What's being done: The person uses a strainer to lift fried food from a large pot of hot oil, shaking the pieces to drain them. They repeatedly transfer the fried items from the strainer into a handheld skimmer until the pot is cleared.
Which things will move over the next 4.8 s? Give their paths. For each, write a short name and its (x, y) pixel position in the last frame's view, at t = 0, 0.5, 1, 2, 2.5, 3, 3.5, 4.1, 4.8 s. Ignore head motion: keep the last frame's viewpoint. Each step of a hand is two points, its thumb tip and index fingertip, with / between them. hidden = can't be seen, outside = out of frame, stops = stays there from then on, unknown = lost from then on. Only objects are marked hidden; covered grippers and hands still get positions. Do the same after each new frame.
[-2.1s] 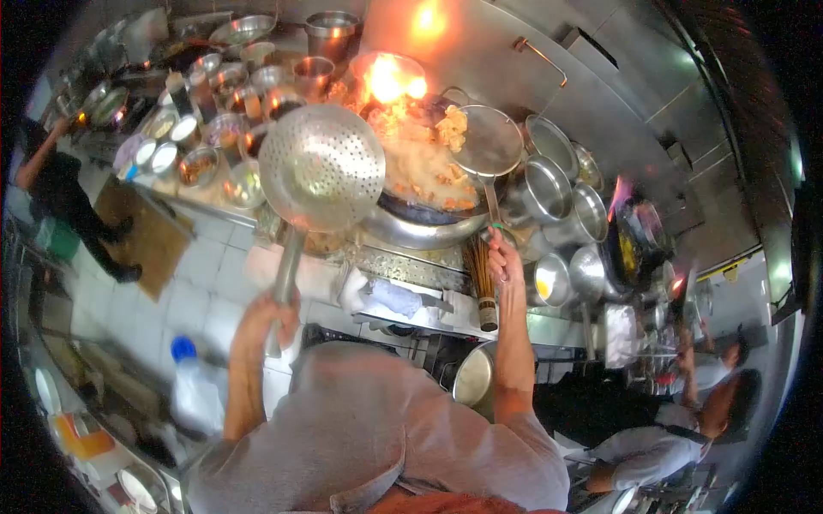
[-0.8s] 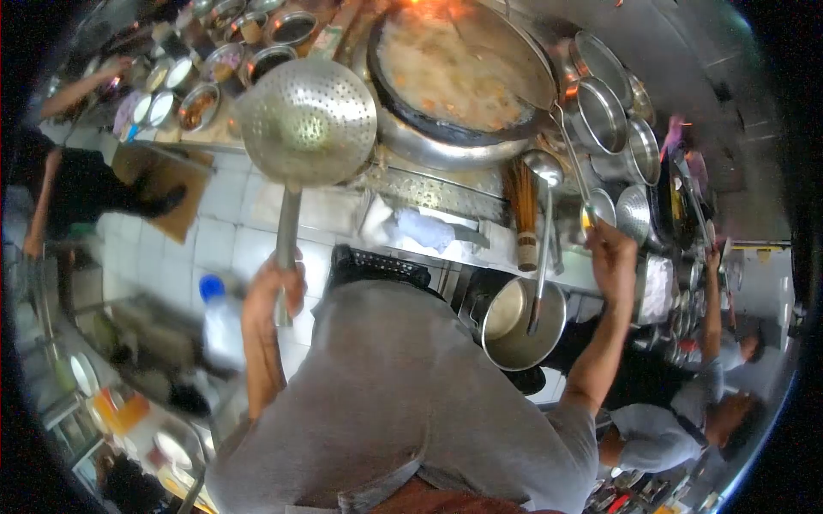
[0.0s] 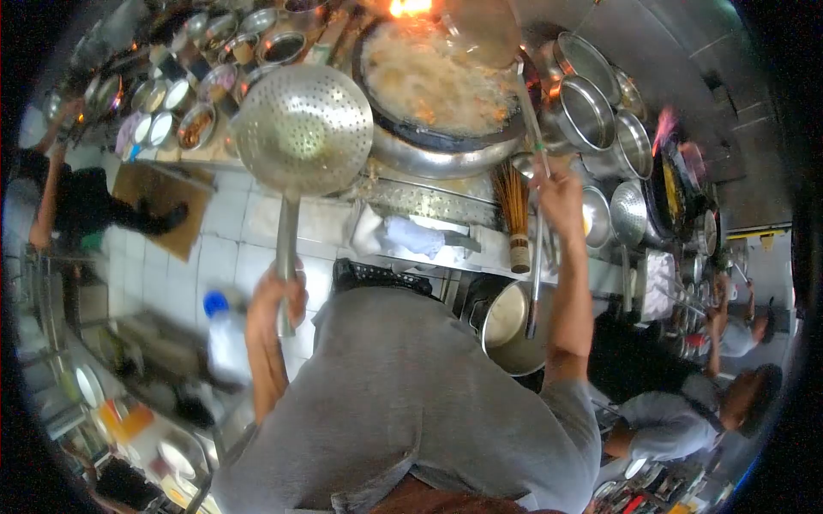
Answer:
perforated metal skimmer: (304, 131) (293, 129) (301, 120) (411, 61) (407, 24) outside (311, 127) (342, 154) (326, 157)
wire mesh strainer with green-banded handle: (482, 26) (533, 31) (517, 38) (523, 6) (542, 18) (563, 49) (435, 56) (530, 44) (438, 35)
left hand: (296, 281)/(299, 264) (289, 279)/(291, 261) (284, 276)/(289, 255) (359, 175)/(365, 173) (382, 121)/(379, 124) (344, 108)/(336, 85) (278, 248)/(280, 238) (283, 244)/(294, 238) (261, 273)/(284, 279)
right hand: (532, 170)/(527, 165) (576, 158)/(574, 161) (553, 145)/(549, 143) (552, 176)/(546, 166) (557, 167)/(549, 171) (568, 206)/(562, 208) (509, 206)/(511, 185) (522, 179)/(522, 179) (487, 154)/(488, 142)

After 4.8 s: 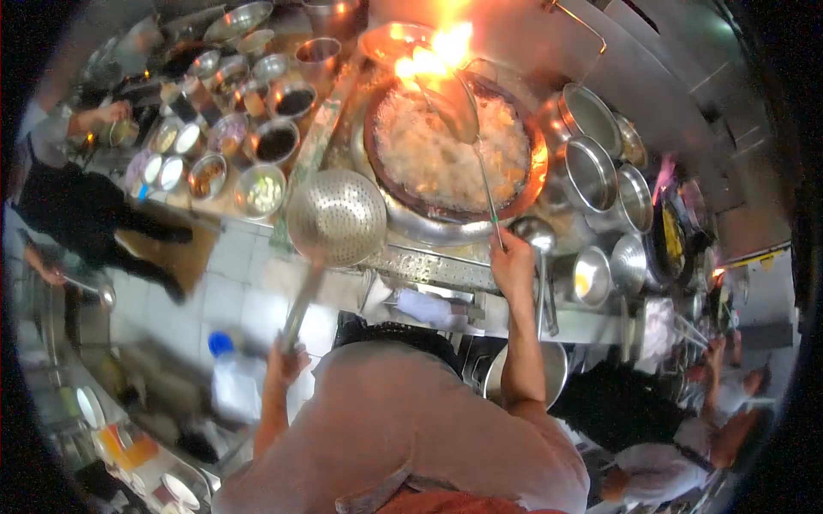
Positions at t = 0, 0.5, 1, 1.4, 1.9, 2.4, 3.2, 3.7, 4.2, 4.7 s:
perforated metal skimmer: (336, 218) (328, 218) (329, 220) (321, 216) (321, 200) (325, 194) (339, 221) stops
wire mesh strainer with green-banded handle: (446, 99) (503, 96) (503, 111) (498, 131) (502, 136) (510, 145) (488, 135) (477, 134) stops
long-handled steel ladle: (534, 238) (534, 238) (534, 238) (534, 238) (534, 238) (534, 238) (534, 238) (534, 238) (562, 228) (613, 119)
left hand: (274, 333)/(296, 340) (327, 399)/(330, 405) (265, 329)/(285, 333) (238, 293)/(250, 300) (236, 294)/(236, 296) (244, 286)/(240, 294) (228, 312)/(239, 316) (283, 358)/(286, 358) (296, 357)/(297, 357) unknown
right hand: (493, 238)/(494, 224) (541, 252)/(537, 246) (527, 243)/(534, 225) (512, 254)/(517, 240) (505, 260)/(513, 250) (511, 279)/(520, 263) (488, 266)/(504, 246) (519, 363)/(529, 361) (519, 377)/(520, 378) (618, 188)/(616, 192)

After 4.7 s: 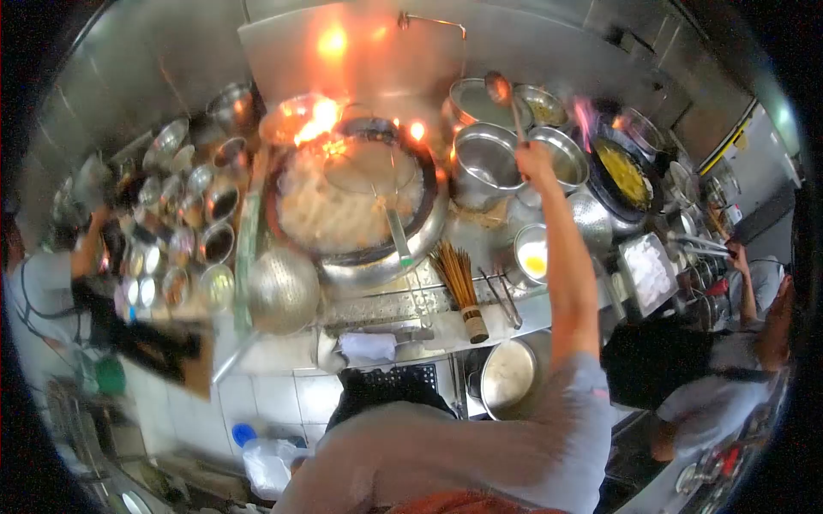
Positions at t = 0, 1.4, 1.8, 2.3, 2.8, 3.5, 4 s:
long-handled steel ladle: (499, 90) (456, 108) (428, 114) (389, 99) (343, 95) (346, 67) (480, 88)
right hand: (519, 151)/(520, 156) (525, 153)/(525, 158) (507, 151)/(507, 154) (451, 125)/(451, 127) (391, 111)/(391, 113) (401, 115)/(402, 116) (512, 123)/(514, 124)

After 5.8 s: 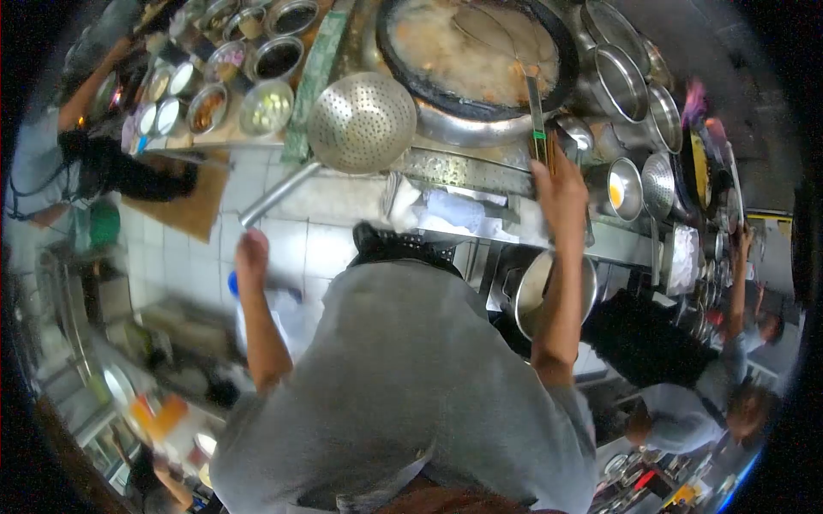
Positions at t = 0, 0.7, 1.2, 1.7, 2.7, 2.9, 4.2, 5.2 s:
perforated metal skimmer: (361, 123) (361, 123) (361, 123) (361, 123) (361, 123) (361, 123) (310, 106) (303, 74)
wire mesh strainer with green-banded handle: (502, 32) (572, 14) (546, 22) (497, 29) (525, 22) (539, 29) (555, 40) (570, 43)
left hand: (248, 238)/(254, 233) (419, 275)/(419, 272) (497, 251)/(495, 258) (508, 243)/(507, 249) (488, 250)/(489, 256) (387, 249)/(395, 252) (296, 246)/(302, 231) (288, 237)/(293, 211)
right hand: (548, 170)/(558, 154) (593, 132)/(591, 137) (594, 124)/(587, 132) (584, 108)/(574, 112) (577, 134)/(569, 138) (577, 153)/(570, 155) (557, 154)/(544, 157) (576, 166)/(579, 160)

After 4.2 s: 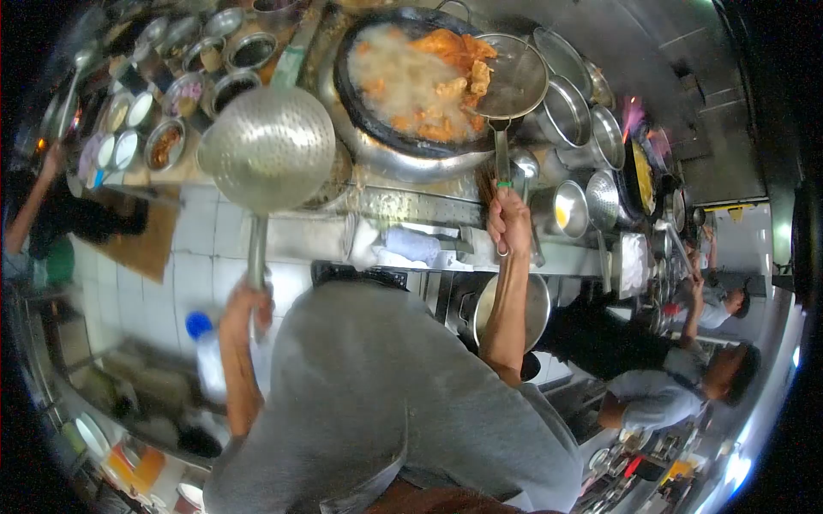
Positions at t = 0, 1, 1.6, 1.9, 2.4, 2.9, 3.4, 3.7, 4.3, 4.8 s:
perforated metal skimmer: (271, 148) (267, 116) (255, 110) (257, 116) (272, 114) (275, 120) (310, 111) (353, 79) (317, 65) (282, 145)
wire mesh strainer with green-banded handle: (505, 77) (516, 79) (435, 110) (466, 106) (463, 95) (492, 89) (503, 98) (510, 61) (532, 78) (440, 85)
golden fried food piece: hidden hidden hidden hidden hidden hidden (466, 95) (465, 62) (348, 76) (300, 151)
left hand: (264, 291)/(268, 276) (260, 284)/(261, 257) (239, 278)/(241, 255) (244, 281)/(247, 258) (259, 282)/(262, 257) (268, 287)/(266, 263) (284, 287)/(287, 261) (309, 235)/(310, 217) (281, 221)/(289, 204) (278, 300)/(281, 279)
right hand: (508, 188)/(495, 191) (526, 197)/(528, 191) (530, 206)/(514, 197) (531, 224)/(524, 224) (531, 226)/(521, 216) (533, 226)/(528, 215) (533, 238)/(530, 238) (548, 224)/(540, 211) (566, 241)/(559, 241) (543, 232)/(538, 215)

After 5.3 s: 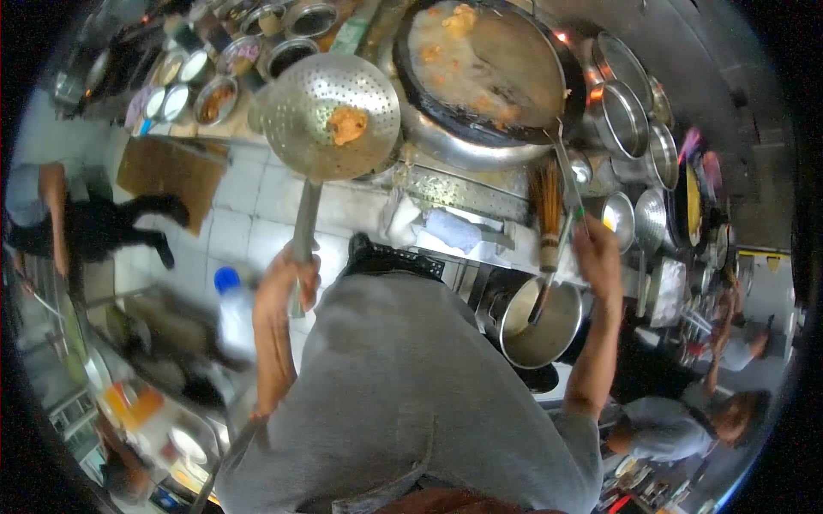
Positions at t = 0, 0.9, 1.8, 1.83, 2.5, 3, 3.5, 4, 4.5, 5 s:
perforated metal skimmer: (332, 117) (355, 112) outside outside (328, 103) (379, 136) (382, 137) (379, 139) (372, 140) (353, 54)
wire mesh strainer with green-banded handle: (514, 72) (520, 67) (525, 75) (524, 73) (508, 74) (499, 68) (471, 47) (478, 52) (483, 63) (493, 73)
golden fried food piece: (346, 125) (370, 119) hidden hidden hidden hidden hidden hidden hidden hidden
small fried food piece: hidden hidden hidden hidden hidden hidden hidden (408, 72) (380, 176) (353, 88)
left hand: (310, 269)/(315, 248) (323, 257)/(329, 238) (440, 57)/(432, 58) (439, 54)/(430, 52) (302, 251)/(307, 231) (347, 280)/(352, 263) (347, 277)/(352, 263) (344, 278)/(350, 262) (336, 278)/(345, 261) (321, 211)/(321, 193)
right hand: (577, 230)/(574, 220) (579, 212)/(573, 217) (574, 219)/(569, 225) (576, 217)/(571, 222) (620, 208)/(617, 212) (616, 191)/(612, 193) (588, 180)/(582, 174) (578, 207)/(565, 196) (562, 211)/(549, 199) (570, 216)/(556, 204)

